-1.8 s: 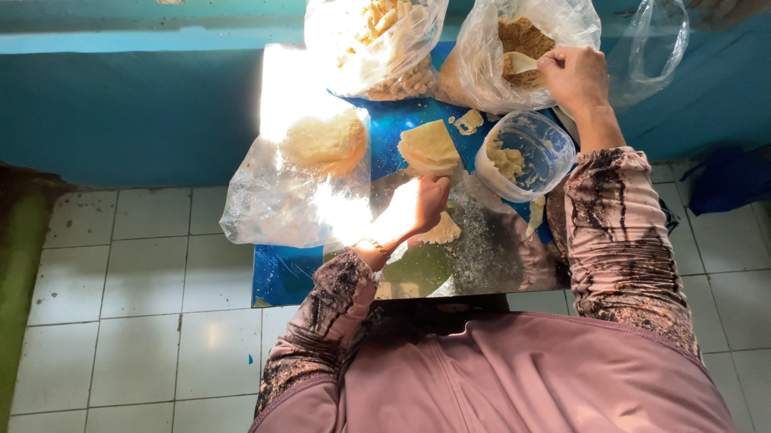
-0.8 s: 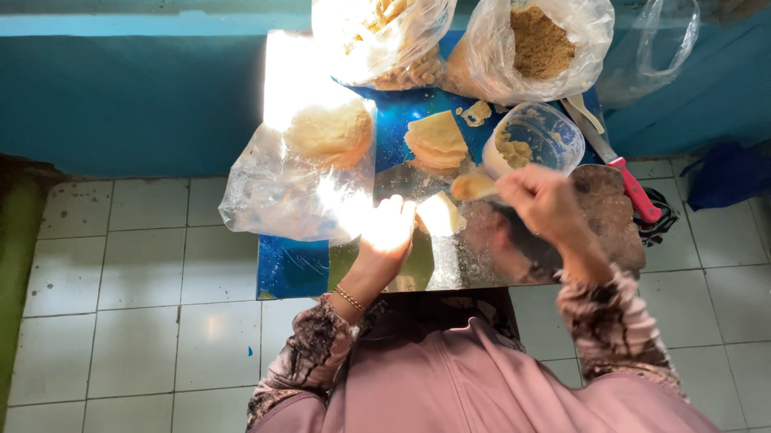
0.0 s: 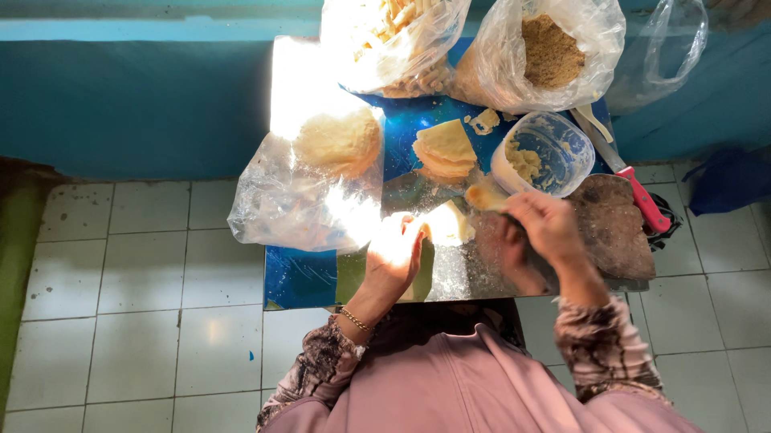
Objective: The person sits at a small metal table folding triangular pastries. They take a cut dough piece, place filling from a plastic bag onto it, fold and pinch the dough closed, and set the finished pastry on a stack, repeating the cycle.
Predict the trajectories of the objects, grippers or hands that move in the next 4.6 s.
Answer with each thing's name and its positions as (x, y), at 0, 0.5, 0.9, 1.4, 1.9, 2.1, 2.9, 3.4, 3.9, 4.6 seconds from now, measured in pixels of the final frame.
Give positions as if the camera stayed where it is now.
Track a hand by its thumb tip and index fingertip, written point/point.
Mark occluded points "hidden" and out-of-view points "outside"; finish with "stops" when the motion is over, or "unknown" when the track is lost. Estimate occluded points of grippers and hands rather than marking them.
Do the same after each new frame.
small plastic spoon: (489, 198) (542, 56) (532, 72) stops
dough wrapper with filling: (447, 224) (447, 224) (447, 224) (445, 221) (448, 210) (447, 209) (445, 226) (442, 227) (440, 223) (430, 218)
left hand: (422, 234)/(424, 224) (422, 229)/(420, 220) (429, 220)/(428, 215) (435, 241)/(440, 223) (439, 224)/(440, 221) (436, 215)/(437, 211) (438, 242)/(439, 232) (438, 240)/(439, 234) (440, 238)/(442, 226) (418, 246)/(420, 230)
right hand: (512, 202)/(505, 204) (537, 105)/(538, 91) (465, 229)/(473, 223) (460, 244)/(458, 223) (455, 227)/(456, 221) (454, 220)/(458, 215) (455, 236)/(458, 235) (454, 245)/(459, 239) (454, 236)/(456, 224) (439, 229)/(444, 198)

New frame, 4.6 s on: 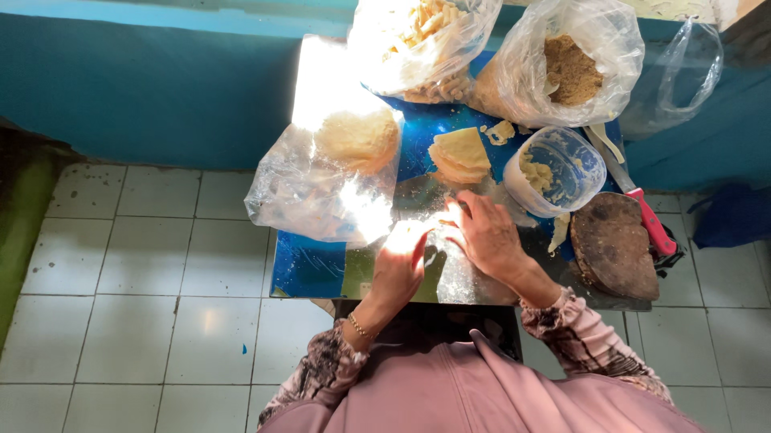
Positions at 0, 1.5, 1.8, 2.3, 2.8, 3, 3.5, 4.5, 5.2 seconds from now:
small bunch of dough wrappers: (459, 147) (465, 137) (483, 118) (442, 208) (437, 224) (437, 229) (422, 239) (437, 259) (397, 259)
left hand: (423, 250)/(426, 234) (441, 188)/(449, 172) (446, 182)/(452, 164) (441, 227)/(444, 219) (438, 236)/(433, 232) (440, 242)/(437, 235) (431, 240)/(425, 247) (441, 248)/(437, 245) (397, 245)/(398, 251)
right hand: (446, 234)/(453, 204) (470, 131)/(470, 128) (487, 123)/(487, 122) (455, 226)/(460, 215) (455, 229)/(455, 222) (458, 231)/(457, 226) (483, 217)/(478, 212) (451, 256)/(452, 240) (456, 255)/(465, 244)

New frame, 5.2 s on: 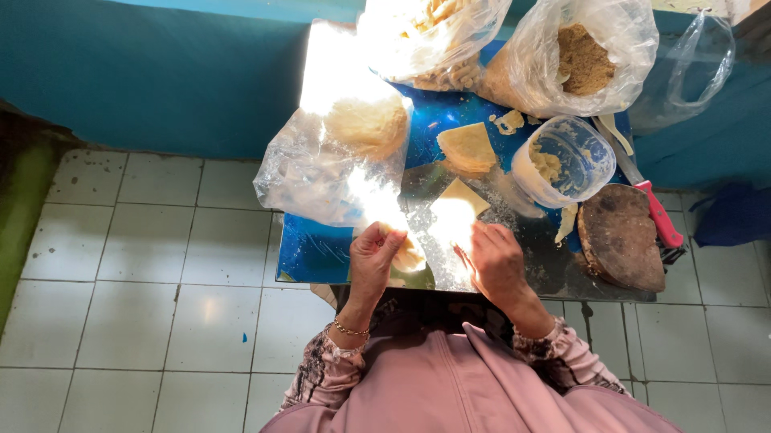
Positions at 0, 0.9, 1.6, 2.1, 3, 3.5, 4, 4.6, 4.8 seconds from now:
small bunch of dough wrappers: (402, 248) (440, 257) (440, 263) (437, 263) (400, 253) (401, 252) (404, 255) (438, 268) (440, 269)
triangular dough wrapper: hidden hidden hidden (460, 245) (459, 243) (511, 212) (460, 249) (461, 236) (461, 236)
left hand: (402, 234)/(403, 240) (440, 250)/(434, 251) (445, 255)/(440, 258) (445, 257)/(439, 260) (399, 247)/(400, 243) (399, 248)/(400, 240) (405, 252)/(405, 245) (439, 257)/(440, 260) (436, 257)/(436, 261)
right hand: (461, 245)/(470, 234) (458, 255)/(456, 249) (457, 257)/(457, 254) (463, 250)/(459, 247) (461, 256)/(467, 250) (511, 211)/(507, 215) (465, 262)/(474, 244) (454, 267)/(455, 261) (452, 267)/(455, 261)

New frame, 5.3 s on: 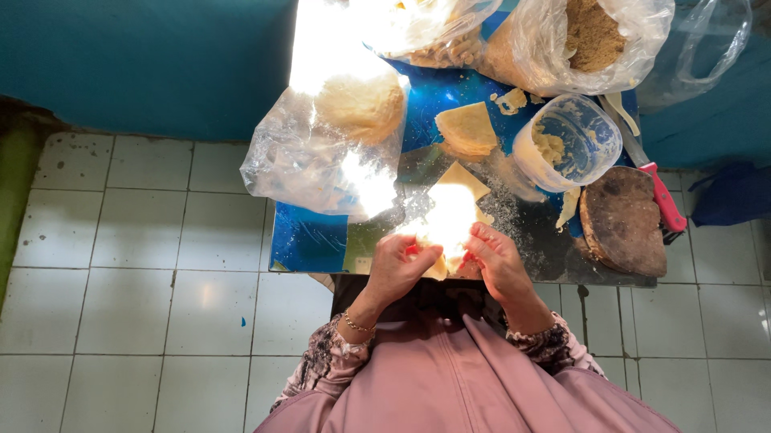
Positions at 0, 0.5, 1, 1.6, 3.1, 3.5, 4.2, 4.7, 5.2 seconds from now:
small bunch of dough wrappers: (429, 253) (402, 243) (415, 243) (422, 248) (421, 250) (406, 246) (437, 260) (450, 268) (457, 271)
left hand: (438, 250)/(429, 252) (402, 234)/(400, 232) (421, 244)/(419, 241) (430, 246)/(423, 249) (406, 245)/(409, 252) (397, 240)/(403, 246) (440, 258)/(438, 259) (440, 269)/(445, 259) (445, 263)/(452, 258)
right hand: (470, 240)/(463, 236) (462, 263)/(472, 260) (475, 250)/(477, 241) (486, 225)/(492, 219) (488, 238)/(486, 232) (499, 237)/(498, 231) (449, 272)/(453, 259) (483, 268)/(485, 252) (481, 269)/(472, 259)

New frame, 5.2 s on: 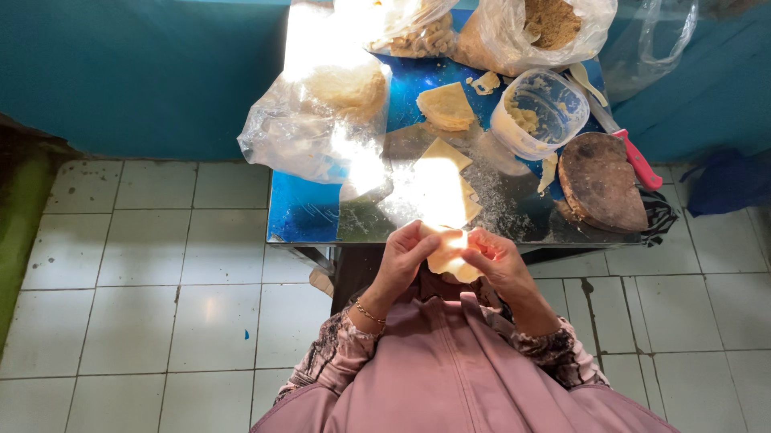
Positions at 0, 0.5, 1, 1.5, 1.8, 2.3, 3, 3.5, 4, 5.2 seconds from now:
small bunch of dough wrappers: (451, 253) (448, 230) (471, 242) (479, 186) (446, 102) (443, 106) (447, 104) hidden hidden hidden
left hand: (437, 237)/(443, 233) (439, 233)/(427, 232) (449, 237)/(447, 217) (439, 227)/(437, 216) (425, 211)/(424, 208) (421, 219)/(417, 214) (425, 226)/(426, 219) (442, 238)/(439, 223) (444, 240)/(441, 224) (448, 254)/(455, 235)
right hand: (472, 244)/(464, 238) (459, 212)/(469, 205) (481, 233)/(477, 214) (475, 178)/(474, 172) (452, 86)/(449, 84) (453, 89)/(452, 77) (520, 154)/(532, 141) (507, 147)/(520, 133) (504, 149)/(522, 132) (516, 167)/(532, 156)

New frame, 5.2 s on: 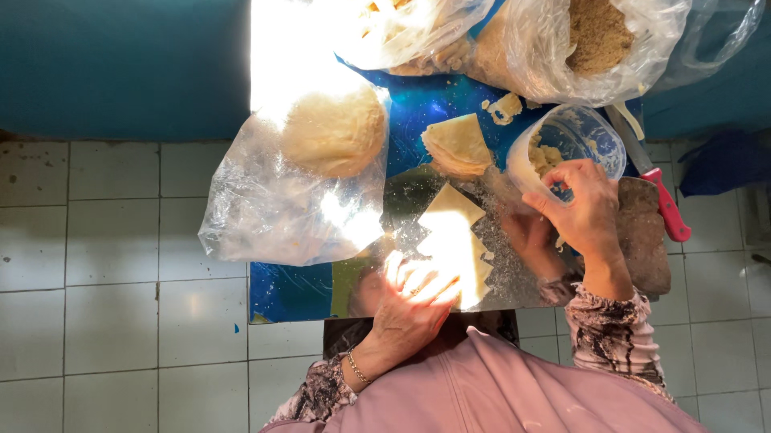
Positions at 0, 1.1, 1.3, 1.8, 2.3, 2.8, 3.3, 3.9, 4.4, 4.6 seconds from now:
left hand: (451, 303)/(460, 285) (449, 296)/(451, 287) (448, 294)/(451, 283) (446, 293)/(447, 286) (445, 292)/(446, 286) (446, 290)/(446, 286) (443, 292)/(443, 284) (438, 270)/(441, 257) (434, 273)/(437, 261) (434, 273)/(434, 262)
right hand: (528, 196)/(547, 184) (472, 193)/(448, 175) (506, 179)/(507, 151) (525, 195)/(538, 172) (527, 190)/(545, 170) (539, 197)/(557, 182) (483, 258)/(475, 247) (478, 197)/(461, 191) (483, 276)/(471, 269) (491, 265)/(472, 263)

